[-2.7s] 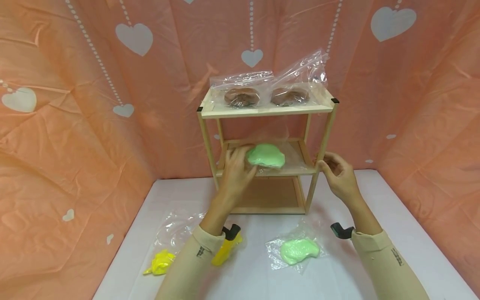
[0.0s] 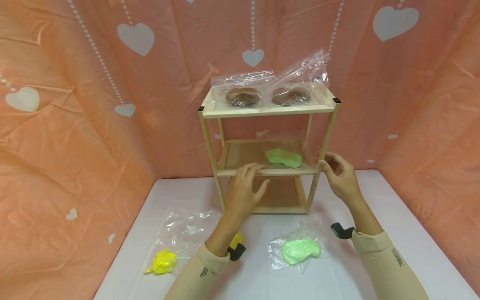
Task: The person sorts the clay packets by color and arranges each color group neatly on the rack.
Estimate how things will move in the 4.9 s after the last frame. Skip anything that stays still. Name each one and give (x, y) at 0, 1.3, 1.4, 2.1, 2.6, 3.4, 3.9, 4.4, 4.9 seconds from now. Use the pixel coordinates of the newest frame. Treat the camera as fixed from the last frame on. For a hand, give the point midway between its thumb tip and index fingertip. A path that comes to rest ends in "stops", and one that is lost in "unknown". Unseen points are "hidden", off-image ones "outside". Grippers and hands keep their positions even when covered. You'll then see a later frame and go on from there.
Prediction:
bagged green clay: (300, 250) (300, 250) (300, 250) (301, 249) (300, 248) (291, 243) (283, 231) (269, 211) (260, 185)
left hand: (265, 174) (289, 244) (289, 247) (289, 252) (286, 253) (277, 244) (269, 230) (254, 212) (244, 187)

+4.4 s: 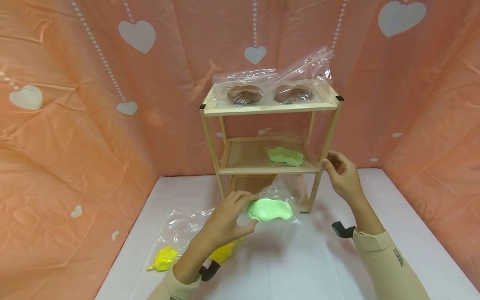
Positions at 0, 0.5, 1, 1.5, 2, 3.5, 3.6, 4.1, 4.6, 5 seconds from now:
bagged green clay: (270, 210) (261, 184) (252, 156) (251, 145) (254, 141) (254, 158) (254, 158) (253, 157) stops
left hand: (255, 211) (245, 185) (236, 159) (233, 145) (237, 139) (238, 158) stops

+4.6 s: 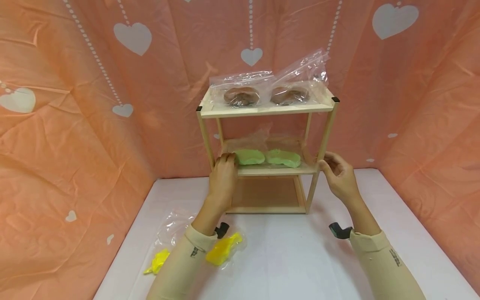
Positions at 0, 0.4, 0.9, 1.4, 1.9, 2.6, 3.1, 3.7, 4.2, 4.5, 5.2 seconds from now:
bagged long yellow clay: (223, 249) (223, 249) (223, 249) (223, 249) (223, 249) (223, 249) (224, 248) (224, 247) (225, 247) (227, 249) (234, 253)
left hand: (233, 159) (235, 162) (230, 175) (224, 198) (221, 218) (219, 242) (218, 251) (218, 254) (216, 254) (217, 255) (225, 257)

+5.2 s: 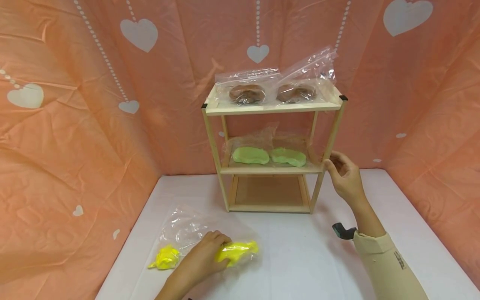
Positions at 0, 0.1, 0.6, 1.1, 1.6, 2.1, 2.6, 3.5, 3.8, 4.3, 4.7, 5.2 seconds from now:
bagged long yellow clay: (237, 251) (240, 251) (250, 245) (262, 229) (272, 216) (277, 207) (282, 203) (287, 199) stops
left hand: (228, 254) (230, 253) (239, 245) (251, 229) (262, 215) (267, 206) (270, 201) (278, 198) (278, 199) (272, 195) (274, 203) (275, 202)

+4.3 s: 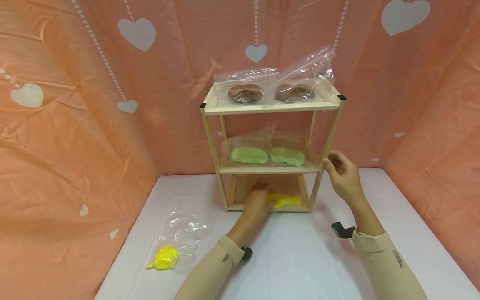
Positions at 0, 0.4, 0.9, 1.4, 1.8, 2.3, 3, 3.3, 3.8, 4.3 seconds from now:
left hand: (271, 194) (273, 203) (274, 201) (274, 199) (272, 199) (259, 208) (224, 215) (208, 219) (186, 230) (171, 242)

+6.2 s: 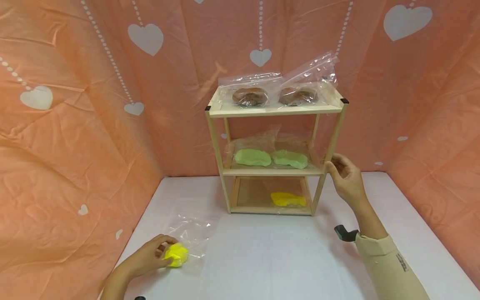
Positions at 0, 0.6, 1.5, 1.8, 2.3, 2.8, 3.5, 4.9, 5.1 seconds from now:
bagged round yellow clay: (176, 255) (195, 246) (234, 229) (243, 221) (250, 211) (255, 208) (255, 200) (255, 197) (255, 197)
left hand: (173, 254) (193, 245) (229, 230) (238, 221) (246, 211) (250, 208) (246, 203) (246, 198) (246, 198)

